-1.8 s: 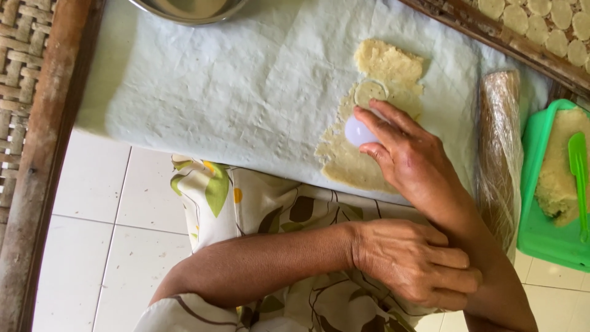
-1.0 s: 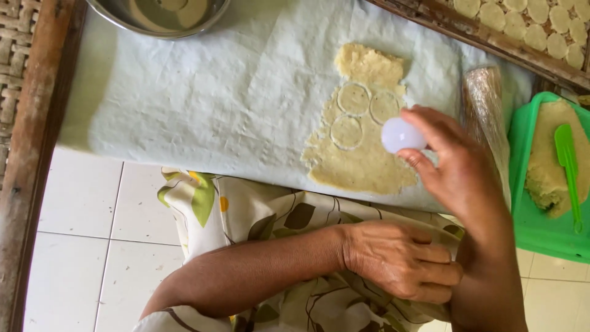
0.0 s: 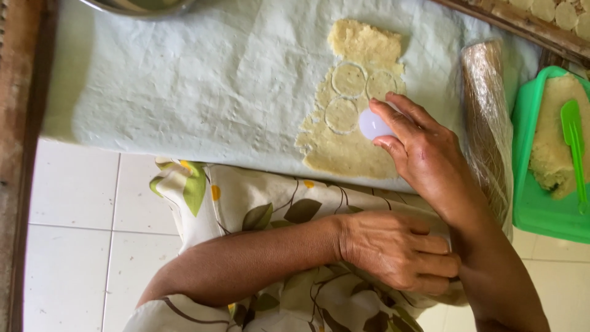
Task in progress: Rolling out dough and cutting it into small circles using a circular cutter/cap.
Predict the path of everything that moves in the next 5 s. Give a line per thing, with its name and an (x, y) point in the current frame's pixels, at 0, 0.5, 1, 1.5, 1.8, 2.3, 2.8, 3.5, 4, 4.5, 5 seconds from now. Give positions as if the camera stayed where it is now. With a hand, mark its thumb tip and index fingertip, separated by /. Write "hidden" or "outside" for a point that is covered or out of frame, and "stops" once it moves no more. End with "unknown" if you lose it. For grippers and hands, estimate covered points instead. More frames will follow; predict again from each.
pale lilac plastic cap cutter: (375, 124) (383, 138) (445, 118) (349, 161) (341, 160) (341, 159) (343, 158) (419, 159) (379, 168) (373, 162) (373, 167)
left hand: (433, 278)/(444, 279) (403, 277)/(403, 280) (300, 190)/(311, 198) (321, 192)/(328, 179) (321, 190)/(329, 175) (321, 188)/(329, 174) (319, 190)/(332, 186) (318, 195)/(330, 184) (317, 191)/(327, 188) (321, 190)/(330, 183) (320, 193)/(330, 189)
right hand: (381, 147)/(377, 107) (388, 155)/(386, 114) (438, 139)/(454, 91) (356, 177)/(348, 140) (346, 176)/(339, 139) (346, 173)/(339, 136) (345, 174)/(340, 138) (421, 169)/(428, 129) (380, 184)/(382, 145) (377, 180)/(377, 142) (377, 179)/(377, 142)

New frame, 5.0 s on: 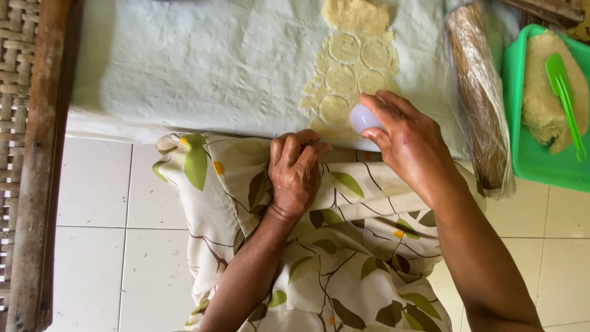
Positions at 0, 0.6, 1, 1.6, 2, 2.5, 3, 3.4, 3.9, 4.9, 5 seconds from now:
pale lilac plastic cap cutter: (365, 118) (445, 105) (407, 112) (391, 115) (389, 115) (387, 116) (390, 119) (455, 102) (446, 112) (441, 112) (441, 111)
lump of excess dough: (356, 15) (356, 15) (356, 15) (356, 15) (356, 15) (356, 15) (356, 15) (356, 15) (356, 15) outside outside
left hand: (319, 149)/(328, 143) (319, 157)/(326, 156) (319, 156)/(325, 155) (318, 157)/(325, 154) (318, 156)/(326, 154) (317, 156)/(327, 154) (317, 157)/(333, 165) (312, 165)/(328, 168) (321, 79)/(306, 75) outside outside
right hand: (370, 130)/(366, 93) (445, 122)/(458, 80) (413, 129)/(414, 89) (395, 130)/(392, 91) (394, 130)/(391, 93) (391, 133)/(388, 93) (394, 133)/(391, 97) (456, 121)/(473, 80) (477, 112)/(474, 79) (370, 5)/outside outside

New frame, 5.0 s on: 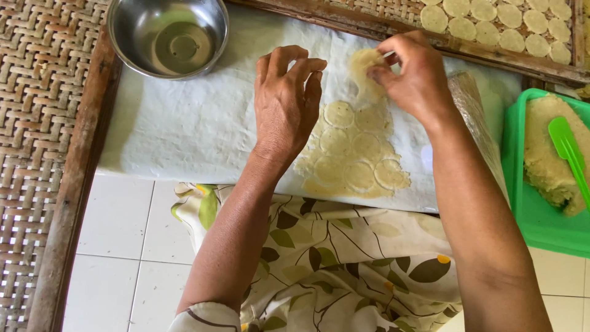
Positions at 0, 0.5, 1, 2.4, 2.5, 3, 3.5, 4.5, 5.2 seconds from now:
lump of excess dough: (367, 70) (409, 72) hidden (386, 94) stops
thin strip of dough trimming: hidden hidden hidden hidden hidden hidden (330, 206) (330, 206) (317, 195)
left hand: (314, 75)/(318, 68) (320, 86)/(327, 80) (342, 122)/(346, 107) (410, 178)/(379, 109) (427, 191)/(395, 119) (354, 94)/(346, 55) (329, 136)/(316, 109) (302, 160)/(311, 130) (291, 179)/(289, 174)
right hand: (373, 70)/(381, 55) (418, 70)/(423, 38) (276, 32)/(223, 10) (411, 128)/(373, 95) (418, 125)/(381, 89) (479, 146)/(441, 110) (493, 146)/(445, 103) (457, 143)/(427, 107) (444, 147)/(428, 110)

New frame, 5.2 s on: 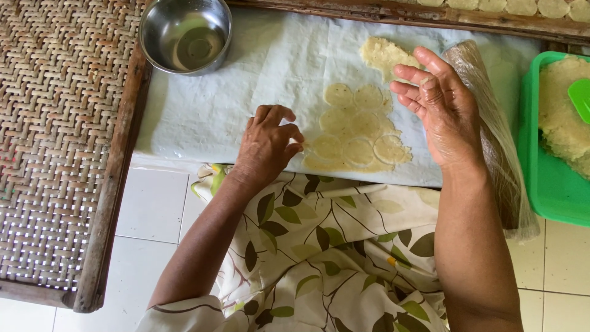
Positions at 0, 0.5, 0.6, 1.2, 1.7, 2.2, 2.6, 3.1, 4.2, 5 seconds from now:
thin strip of dough trimming: (307, 150) (299, 141) (301, 139) (308, 129) (297, 152) (324, 156) (346, 159) (346, 155) (382, 147) (402, 43)
left hand: (299, 147)/(297, 143) (292, 140)/(283, 140) (294, 139)/(284, 141) (299, 128)/(291, 122) (288, 79)/(287, 73) (283, 81)/(283, 78) (279, 82)/(279, 80) (280, 85)/(281, 83) (280, 84)/(281, 81) (394, 222)/(402, 215)
right hand: (425, 84)/(418, 54) (399, 100)/(407, 57) (391, 104)/(400, 61) (351, 126)/(336, 106) (309, 149)/(299, 144) (310, 168)/(291, 153) (360, 175)/(359, 152) (352, 174)/(347, 148) (392, 160)/(396, 154) (417, 45)/(417, 37)

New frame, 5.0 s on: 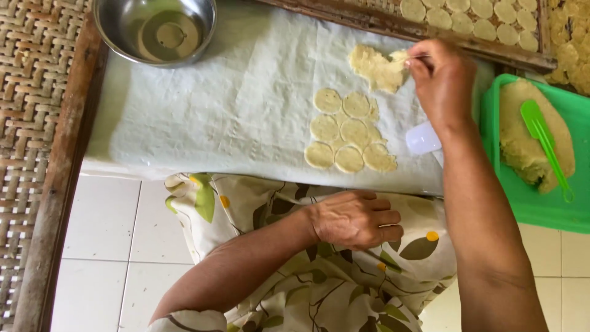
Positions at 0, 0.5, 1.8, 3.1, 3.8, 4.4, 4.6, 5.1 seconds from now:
thin strip of dough trimming: (399, 59) (378, 61) stops
left hand: (382, 232)/(391, 225) (387, 227)/(394, 219) (389, 221)/(393, 223) (388, 226)/(400, 218) (387, 217)/(393, 221) (388, 214)/(392, 220) (388, 215)/(392, 218) (388, 223)/(394, 218)
right hand: (408, 63)/(412, 56) (403, 65)/(393, 56) (356, 117)/(343, 113) (393, 61)/(392, 59) (393, 114)/(375, 103) (390, 114)/(375, 102) (384, 121)/(374, 113) (388, 134)/(389, 129)

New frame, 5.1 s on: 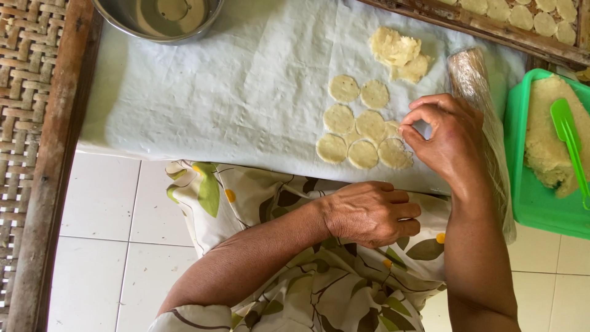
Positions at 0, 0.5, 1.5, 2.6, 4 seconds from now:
right hand: (406, 130)/(408, 125) (401, 147)/(400, 132) (420, 171)/(423, 162) (442, 47)/(432, 39) (453, 52)/(444, 38)

